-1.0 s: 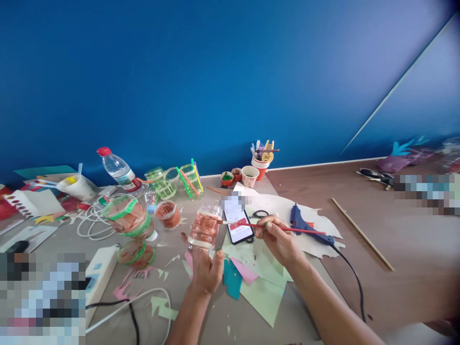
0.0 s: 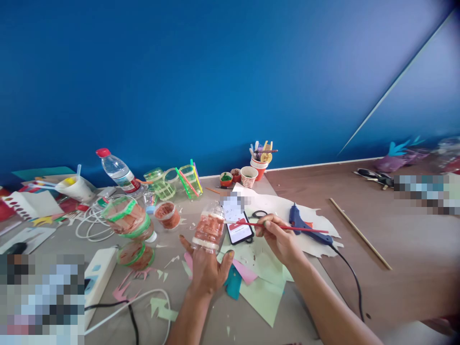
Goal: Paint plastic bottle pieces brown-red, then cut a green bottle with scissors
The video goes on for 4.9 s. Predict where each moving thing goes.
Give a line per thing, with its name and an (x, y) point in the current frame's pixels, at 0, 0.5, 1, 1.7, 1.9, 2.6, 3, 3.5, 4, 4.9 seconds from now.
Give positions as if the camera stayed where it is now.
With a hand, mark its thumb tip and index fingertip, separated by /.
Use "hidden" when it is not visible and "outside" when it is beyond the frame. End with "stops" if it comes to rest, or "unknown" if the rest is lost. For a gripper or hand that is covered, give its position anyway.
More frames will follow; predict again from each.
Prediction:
clear plastic bottle piece with brown-red paint: (209, 231) (211, 231) (239, 245) (226, 237) (209, 230) (207, 229) (206, 227) (205, 227) (205, 227) (209, 230)
long red paintbrush: (277, 227) (278, 224) (285, 238) (282, 235) (288, 229) (273, 236) (274, 235) (271, 233) (273, 235) (276, 233)
left hand: (228, 249)/(220, 225) (231, 250)/(221, 226) (253, 276)/(255, 246) (226, 267)/(236, 236) (211, 255)/(221, 229) (216, 250)/(216, 225) (215, 250)/(216, 224) (212, 248)/(216, 226) (213, 251)/(215, 227) (225, 253)/(218, 225)
right hand: (266, 221)/(261, 225) (274, 219)/(265, 219) (271, 229)/(250, 215) (274, 228)/(254, 214) (285, 221)/(262, 222) (262, 228)/(252, 232) (264, 228)/(254, 232) (261, 226)/(252, 232) (262, 229)/(254, 234) (270, 226)/(257, 231)

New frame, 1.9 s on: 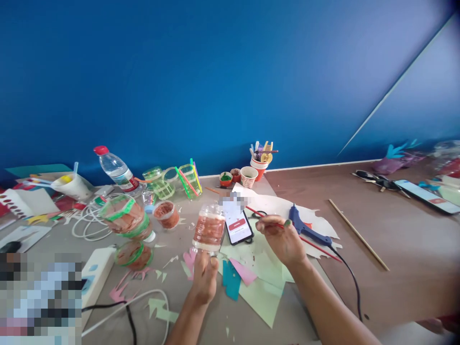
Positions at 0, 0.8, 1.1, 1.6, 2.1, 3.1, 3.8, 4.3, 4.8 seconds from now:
long red paintbrush: (289, 230) (273, 236) (274, 236) (272, 234) (273, 236) (277, 234) (275, 234) (279, 233) (281, 234)
left hand: (211, 255)/(220, 229) (216, 251)/(216, 225) (215, 250)/(216, 224) (212, 248)/(216, 226) (213, 251)/(215, 227) (225, 253)/(218, 225) (226, 250)/(218, 224) (230, 250)/(225, 228) (234, 251)/(227, 227)
right hand: (286, 222)/(263, 223) (262, 228)/(252, 232) (265, 228)/(254, 232) (261, 226)/(252, 232) (263, 230)/(254, 234) (270, 227)/(257, 231) (265, 227)/(255, 231) stops

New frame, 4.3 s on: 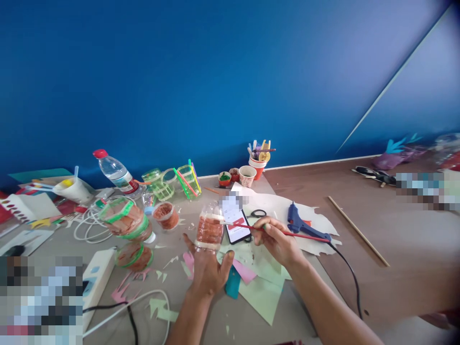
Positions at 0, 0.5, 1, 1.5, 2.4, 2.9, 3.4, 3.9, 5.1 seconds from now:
left hand: (229, 250)/(223, 228) (233, 251)/(225, 227) (233, 249)/(223, 241) (233, 249)/(223, 246) (232, 249)/(224, 233) (232, 250)/(226, 230) (231, 249)/(223, 225) (232, 249)/(224, 227) (232, 249)/(225, 230)

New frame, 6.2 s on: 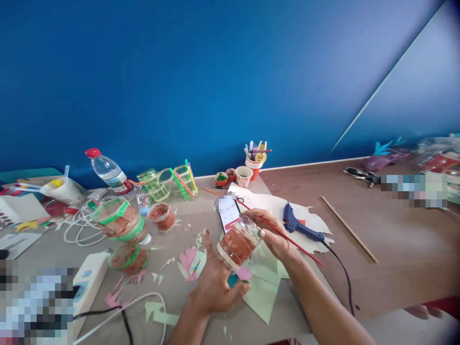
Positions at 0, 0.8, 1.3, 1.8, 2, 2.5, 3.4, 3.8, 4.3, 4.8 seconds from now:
clear plastic bottle piece with brown-red paint: (238, 243) (205, 227) (201, 225) (204, 226) (205, 227) (208, 227) (235, 244) (236, 244) (234, 241) (212, 229)
long red paintbrush: (279, 232) (272, 240) (274, 240) (276, 238) (272, 240) (273, 240) (274, 233) (275, 234) (275, 234) (284, 228)
left hand: (249, 281)/(250, 244) (224, 249)/(217, 227) (218, 244)/(211, 229) unknown
right hand: (260, 232)/(248, 215) (262, 235)/(249, 247) (259, 239)/(249, 248) (262, 238)/(252, 246) (259, 240)/(248, 248) (259, 240)/(250, 250) (260, 227)/(245, 213) (257, 230)/(245, 216) (256, 228)/(245, 214) (280, 224)/(258, 218)

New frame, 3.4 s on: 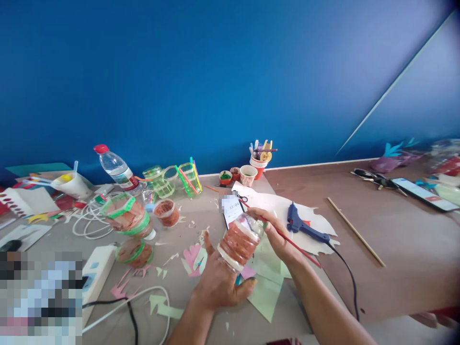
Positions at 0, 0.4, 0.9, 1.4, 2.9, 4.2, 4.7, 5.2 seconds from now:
clear plastic bottle piece with brown-red paint: (239, 241) (240, 242) (238, 239) (216, 226) (207, 222) (211, 224) (235, 240) (241, 239)
long red paintbrush: (279, 232) (280, 233) (280, 233) (290, 227) (275, 240) (291, 230) (279, 232) (282, 232)
left hand: (251, 274)/(252, 248) (249, 274)/(255, 244) (245, 272)/(247, 239) (230, 252)/(226, 228) (225, 244)/(218, 225) (228, 245)/(223, 231) (244, 270)/(248, 242) (243, 274)/(250, 243)
right hand: (265, 225)/(249, 212) (262, 229)/(249, 215) (260, 227)/(249, 213) (285, 223)/(263, 217) (262, 238)/(251, 248) (280, 229)/(269, 234) (265, 224)/(250, 210) (262, 229)/(249, 212)

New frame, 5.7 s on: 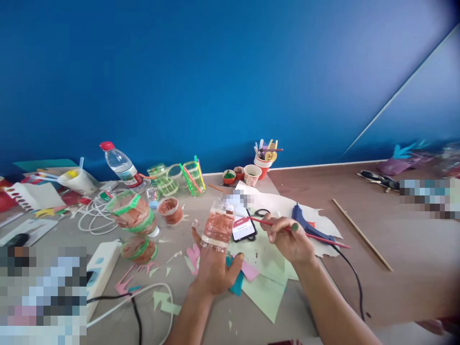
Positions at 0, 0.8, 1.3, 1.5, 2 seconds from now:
clear plastic bottle piece with brown-red paint: (219, 226) (208, 221) stops
long red paintbrush: (290, 230) (284, 235) (283, 236) (278, 237) (281, 234)
left hand: (237, 251)/(235, 226) (227, 242)/(222, 222) (228, 241)/(219, 221) stops
right hand: (293, 224)/(273, 233) (278, 228)/(266, 243) (274, 230)/(262, 245) (270, 231)/(259, 246) (273, 229)/(263, 244)

